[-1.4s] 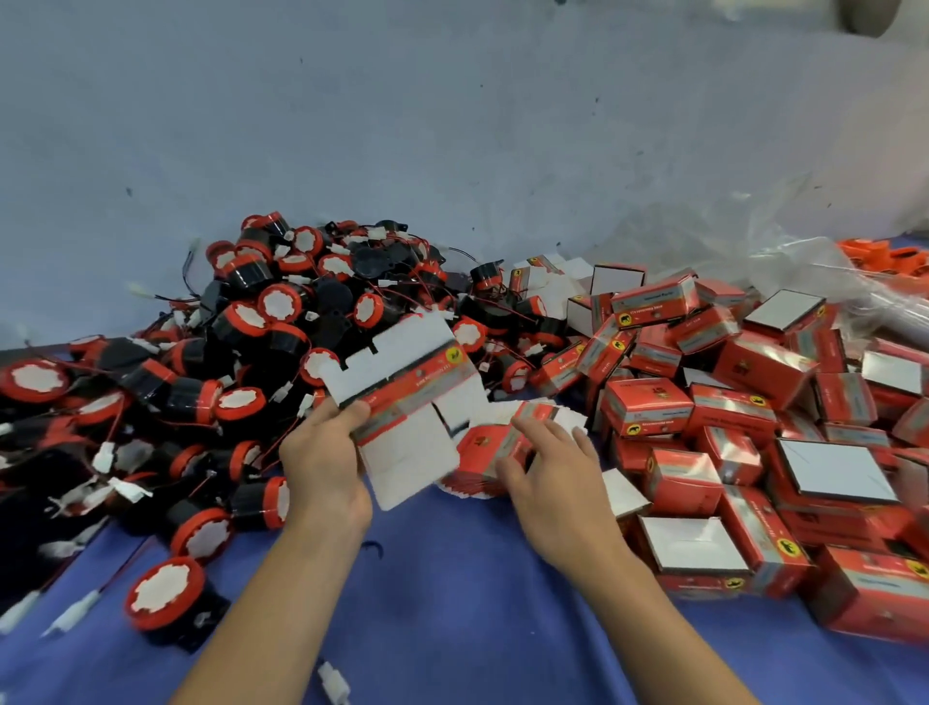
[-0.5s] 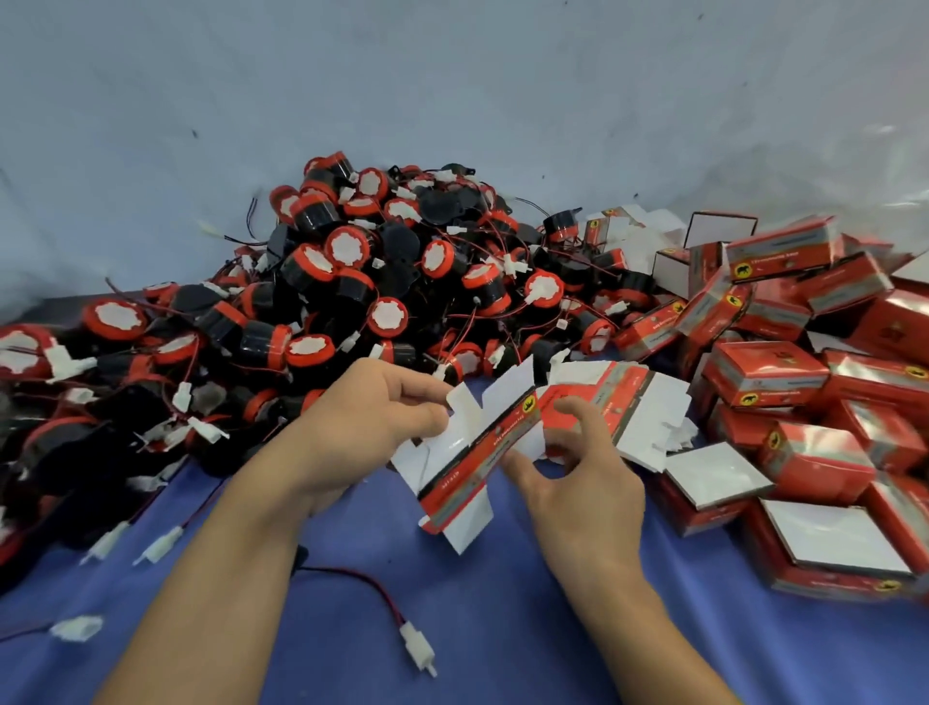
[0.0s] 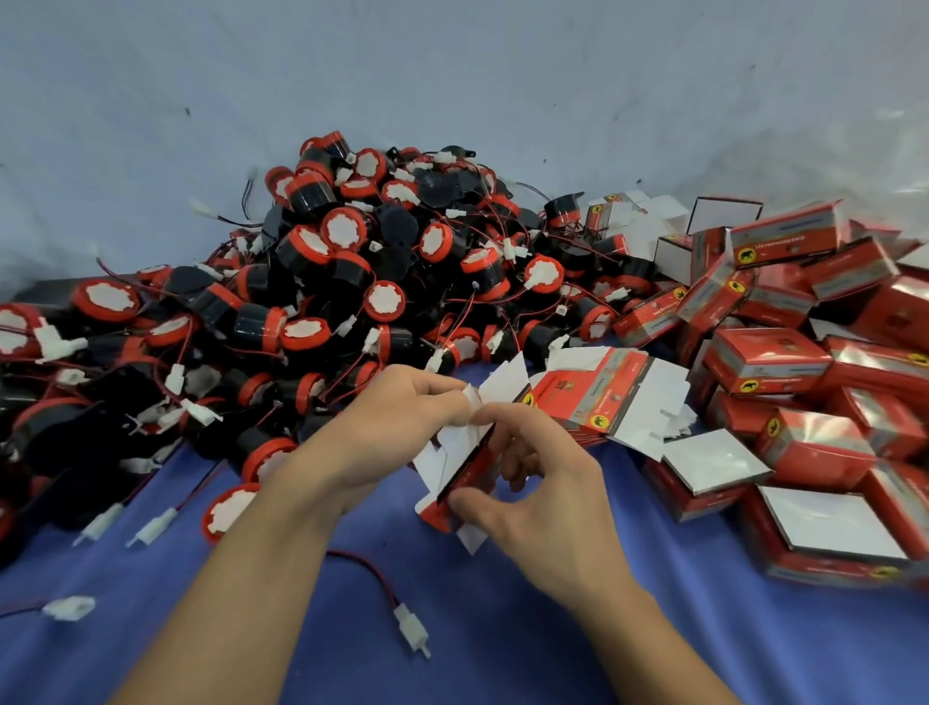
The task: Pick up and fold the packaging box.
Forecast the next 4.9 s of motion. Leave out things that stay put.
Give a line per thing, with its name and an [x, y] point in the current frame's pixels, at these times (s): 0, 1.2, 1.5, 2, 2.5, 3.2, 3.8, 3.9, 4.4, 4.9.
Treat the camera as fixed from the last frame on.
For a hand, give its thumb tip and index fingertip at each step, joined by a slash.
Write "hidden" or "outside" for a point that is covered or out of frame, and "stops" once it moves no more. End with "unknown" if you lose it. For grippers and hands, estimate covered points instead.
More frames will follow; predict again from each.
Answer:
red and white packaging box: [464, 458] [472, 451] [497, 409] [483, 420] [462, 443] [492, 464] [480, 483] [480, 490] [487, 483] [486, 470]
left hand: [476, 409]/[468, 438] [467, 400]/[472, 397] [494, 404]/[497, 378] [475, 393]/[420, 329] [456, 406]/[459, 373] [479, 408]/[505, 380] [477, 429]/[495, 425] [467, 432]/[498, 431] [481, 455]/[500, 401] [484, 420]/[496, 392]
right hand: [459, 500]/[468, 419] [520, 407]/[519, 417] [522, 411]/[532, 358] [498, 426]/[503, 396] [509, 408]/[499, 399] [519, 420]/[497, 403] [510, 396]/[477, 410] [498, 412]/[474, 414] [498, 442]/[486, 421] [512, 410]/[485, 399]

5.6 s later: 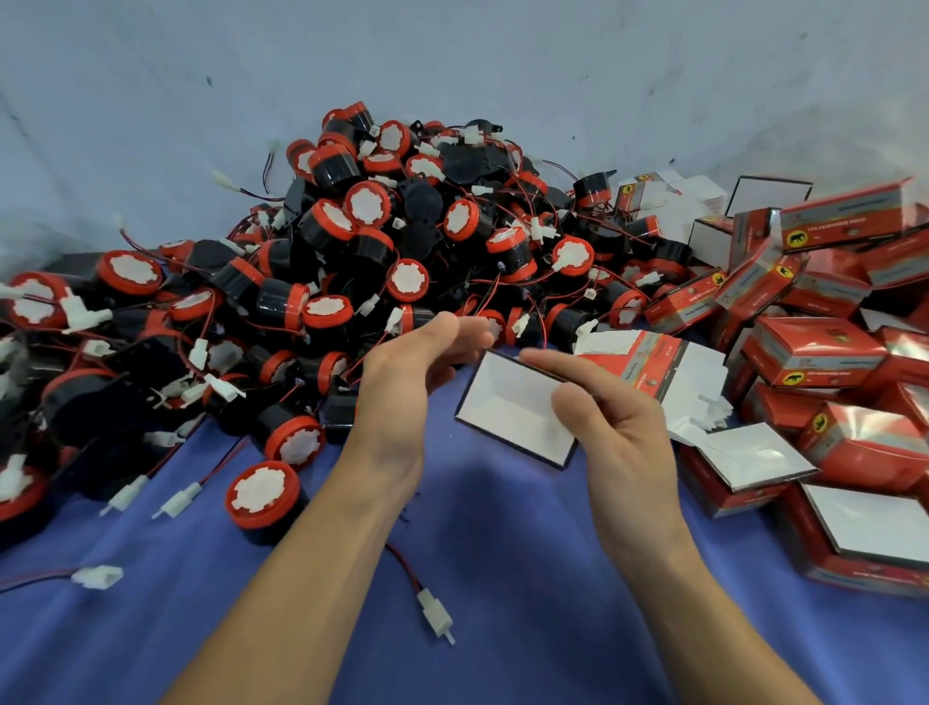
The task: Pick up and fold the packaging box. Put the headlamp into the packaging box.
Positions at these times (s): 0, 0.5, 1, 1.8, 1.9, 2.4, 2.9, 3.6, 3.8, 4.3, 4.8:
red and white packaging box: [518, 408] [486, 409] [486, 419] [483, 440] [483, 440] [483, 440] [498, 435] [515, 452] [500, 442] [508, 442] [492, 458]
red and black wired headlamp: [338, 417] [338, 417] [338, 417] [444, 333] [488, 374] [567, 380] [492, 427] [500, 448] [481, 441] [504, 449] [497, 443]
left hand: [454, 319]/[493, 328] [441, 406]/[461, 342] [422, 386]/[454, 365] [449, 376]/[475, 257] [471, 415]/[538, 309] [473, 376]/[471, 332] [467, 392]/[497, 398] [469, 431]/[499, 400] [455, 411]/[472, 403] [485, 444]/[522, 383] [477, 435]/[480, 409]
right hand: [552, 384]/[524, 353] [500, 469]/[457, 437] [516, 485]/[488, 462] [524, 420]/[541, 356] [531, 406]/[555, 342] [589, 378]/[586, 372] [495, 430]/[515, 427] [587, 405]/[591, 394] [589, 393]/[587, 391] [531, 430]/[530, 439] [561, 440]/[539, 456]

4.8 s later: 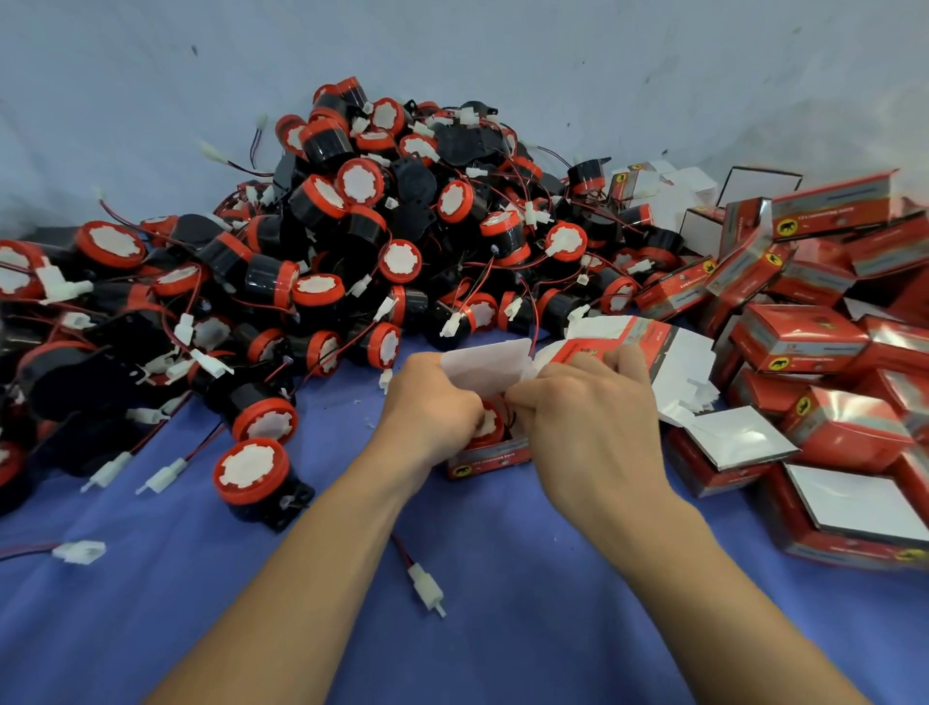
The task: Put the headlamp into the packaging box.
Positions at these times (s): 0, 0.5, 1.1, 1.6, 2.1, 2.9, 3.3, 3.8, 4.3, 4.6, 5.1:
red and white packaging box: [491, 426] [485, 423] [487, 435] [497, 430] [497, 424] [518, 428] [507, 431] [503, 433] [521, 425] [523, 423] [518, 419]
red and black wired headlamp: [489, 423] [483, 427] [488, 435] [500, 429] [499, 434] [488, 433] [481, 433] [482, 444] [484, 425] [486, 419] [485, 413]
left hand: [469, 416]/[473, 390] [468, 416]/[496, 384] [474, 418]/[513, 368] [479, 417]/[509, 387] [481, 418]/[503, 385] [504, 413]/[523, 391] [477, 385]/[511, 370] [501, 409]/[513, 385] [514, 442]/[510, 366] [524, 421]/[491, 353] [500, 434]/[514, 386]
right hand: [553, 420]/[531, 435] [508, 430]/[514, 448] [504, 424]/[499, 426] [515, 388]/[493, 381] [517, 410]/[512, 407] [513, 413]/[506, 389] [506, 428]/[506, 399] [513, 421]/[489, 411] [529, 404]/[507, 435] [521, 408]/[491, 407] [518, 431]/[514, 403]

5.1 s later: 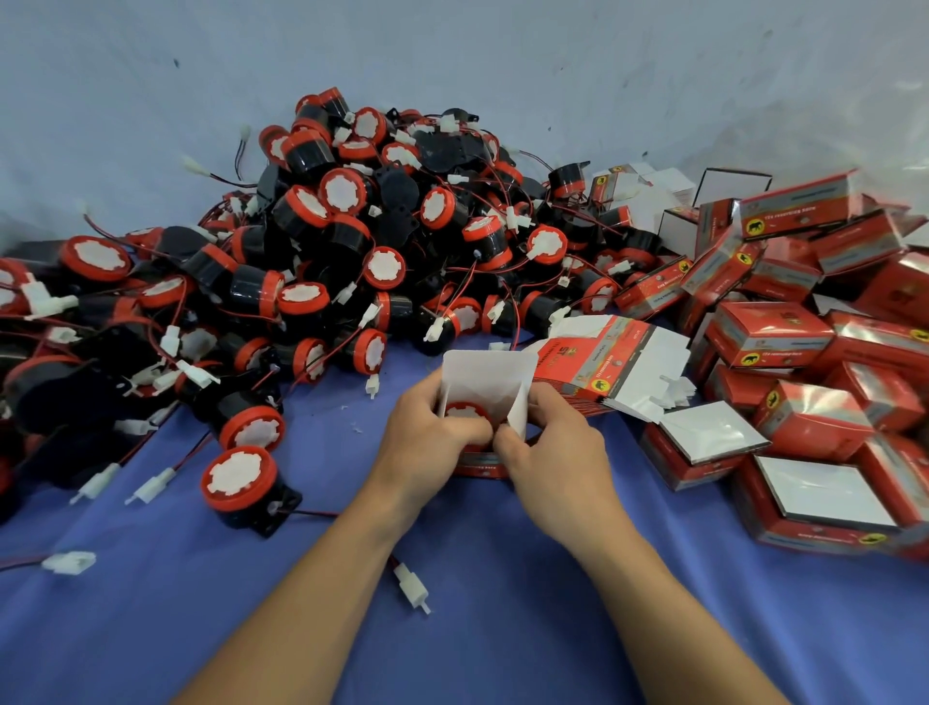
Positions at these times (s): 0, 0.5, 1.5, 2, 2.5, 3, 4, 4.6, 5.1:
red and white packaging box: [485, 419] [486, 412] [496, 427] [488, 440] [483, 445] [480, 455] [477, 451] [478, 446] [490, 414]
left hand: [483, 434]/[496, 388] [501, 410]/[461, 340] [485, 395]/[497, 379] [472, 418]/[493, 394] [477, 470]/[494, 417] [473, 433]/[487, 413] [461, 434]/[478, 420] [479, 441]/[474, 394] [484, 417]/[475, 390]
right hand: [500, 431]/[496, 404] [510, 426]/[496, 399] [509, 434]/[497, 403] [509, 417]/[491, 395] [491, 476]/[479, 408] [494, 442]/[483, 407] [493, 441]/[470, 400] [492, 449]/[489, 415] [499, 448]/[499, 389]

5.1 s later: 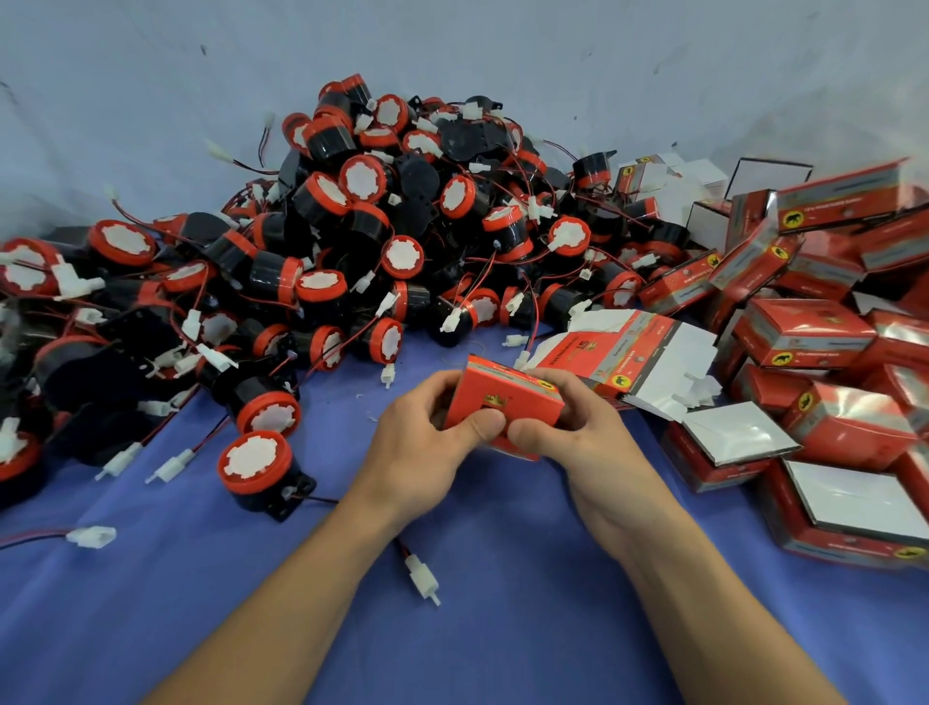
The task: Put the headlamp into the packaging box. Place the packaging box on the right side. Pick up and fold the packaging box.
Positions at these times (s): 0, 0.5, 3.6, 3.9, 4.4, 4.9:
red and white packaging box: [505, 407] [545, 412] hidden hidden hidden hidden
red and white packaging box: hidden hidden [571, 302] [563, 331] [511, 367] [487, 351]
left hand: [499, 409]/[490, 382] [530, 366]/[545, 356] [549, 416]/[556, 413] [488, 336]/[526, 323] [481, 378]/[488, 363] [456, 371]/[456, 388]
right hand: [513, 441]/[515, 382] [531, 446]/[523, 438] [625, 344]/[613, 322] [560, 382]/[547, 374] [511, 426]/[503, 458] [494, 413]/[495, 433]

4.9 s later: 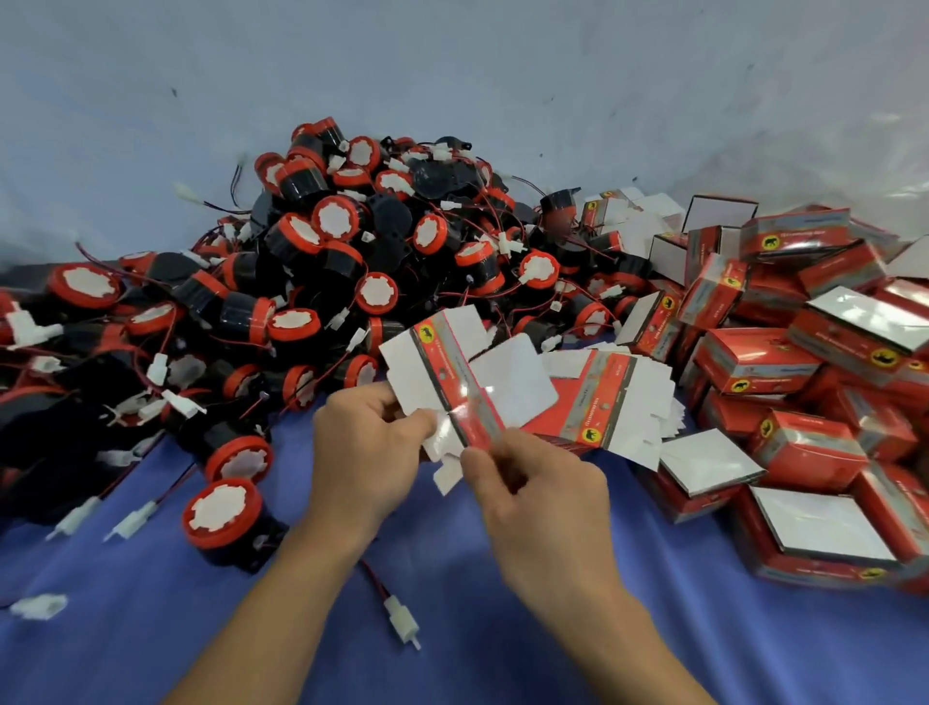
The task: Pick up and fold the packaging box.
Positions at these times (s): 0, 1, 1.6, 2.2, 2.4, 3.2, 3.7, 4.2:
red and white packaging box: [462, 390] [490, 422] [481, 439] [471, 447] [475, 445] [486, 442] [497, 469] [496, 470]
left hand: [431, 410]/[431, 427] [433, 417]/[462, 346] [490, 420]/[476, 360] [467, 455]/[465, 405] [477, 441]/[467, 392] [435, 392]/[479, 383] [465, 428]/[503, 417] [479, 448]/[503, 408]
right hand: [469, 452]/[472, 472] [527, 418]/[548, 409] [528, 416]/[532, 418] [503, 447]/[506, 428] [503, 437]/[517, 420] [516, 427]/[493, 406] [515, 430]/[499, 418] [505, 449]/[493, 420]

